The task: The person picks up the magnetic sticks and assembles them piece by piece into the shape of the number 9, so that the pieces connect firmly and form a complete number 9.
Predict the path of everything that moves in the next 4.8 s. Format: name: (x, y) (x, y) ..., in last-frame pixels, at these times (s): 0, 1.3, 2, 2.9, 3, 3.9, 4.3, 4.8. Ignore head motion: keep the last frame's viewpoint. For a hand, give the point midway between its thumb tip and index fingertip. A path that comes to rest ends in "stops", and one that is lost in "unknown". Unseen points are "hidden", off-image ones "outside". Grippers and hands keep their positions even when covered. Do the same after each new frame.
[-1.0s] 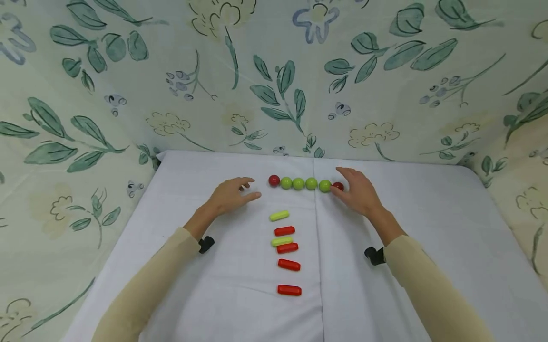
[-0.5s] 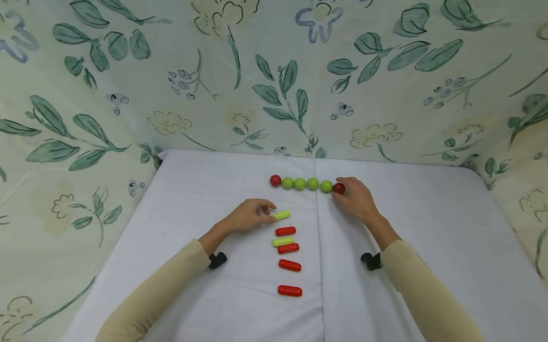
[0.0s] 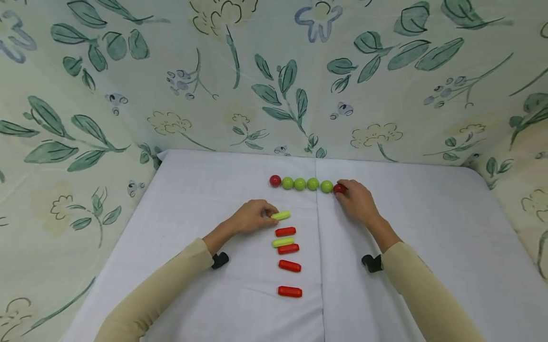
yellow-green magnetic stick: (281, 216) (280, 217) (280, 217) (290, 210) stops
red magnetic ball: (339, 189) (308, 208) (305, 211) stops
left hand: (282, 219) (281, 218) (280, 218) (290, 212) (291, 212) (289, 212) (289, 212) (284, 205)
right hand: (343, 188) (311, 210) (307, 213) stops

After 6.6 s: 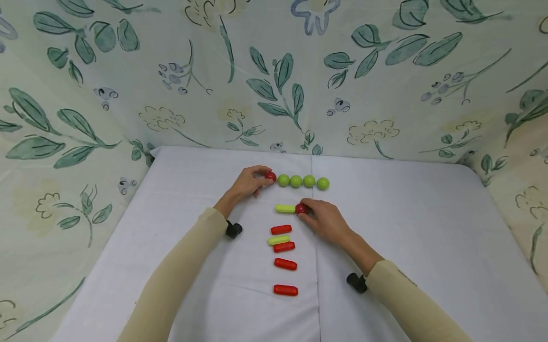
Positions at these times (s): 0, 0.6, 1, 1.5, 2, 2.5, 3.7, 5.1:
red magnetic ball: (271, 178) (270, 178) (269, 178) (267, 186) (266, 199) (270, 203) stops
left hand: (276, 176) (275, 177) (275, 178) (273, 185) (272, 199) (274, 204) (274, 206) (273, 226)

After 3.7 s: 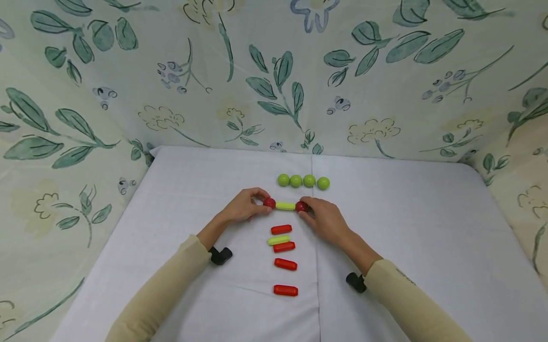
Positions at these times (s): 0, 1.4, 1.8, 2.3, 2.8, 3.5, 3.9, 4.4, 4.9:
red magnetic stick: (281, 229) (276, 227) (261, 224) (264, 225) (260, 224) (265, 221) stops
left hand: (274, 205) (274, 226) (261, 226) (269, 222) (270, 220) (271, 215) stops

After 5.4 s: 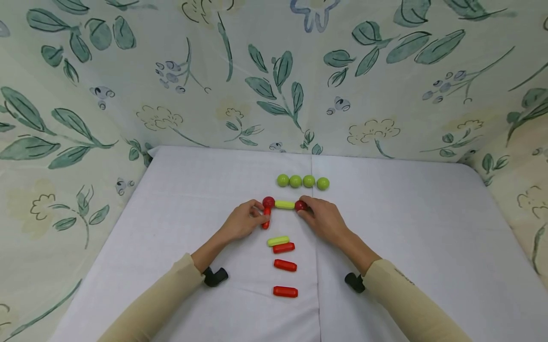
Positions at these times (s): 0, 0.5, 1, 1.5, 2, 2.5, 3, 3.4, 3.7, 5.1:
green magnetic ball: (283, 181) (283, 181) (283, 181) (283, 181) (284, 180) (283, 180) (272, 179) (264, 194) (262, 209) (266, 231)
left hand: (271, 215) (269, 214) (279, 188) (287, 175) (290, 180) (289, 180) (276, 179) (269, 194) (267, 209) (273, 233)

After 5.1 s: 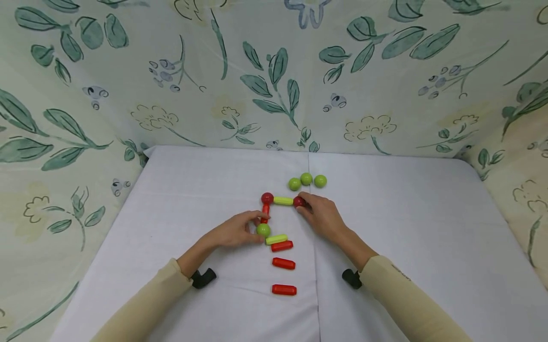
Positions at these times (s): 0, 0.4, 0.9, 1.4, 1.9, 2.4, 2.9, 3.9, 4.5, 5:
right hand: (300, 207) (301, 206) (300, 206) (300, 204) (301, 202) (284, 227) (287, 235) (285, 230) stops

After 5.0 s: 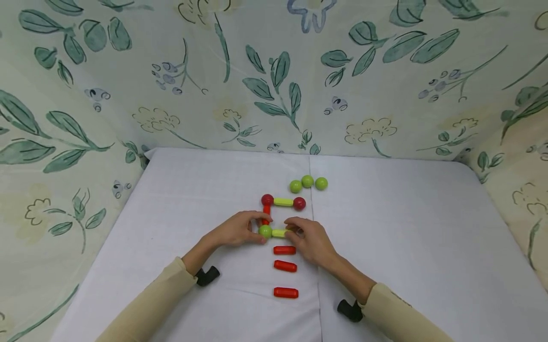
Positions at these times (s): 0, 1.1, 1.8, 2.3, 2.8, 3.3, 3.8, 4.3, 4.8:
green magnetic ball: (321, 183) (321, 183) (320, 190) (309, 208) (304, 225) (301, 233) stops
right hand: (289, 230) (325, 182) (323, 188) (310, 208) (304, 228) (301, 236) (302, 236) (301, 241) (291, 252)

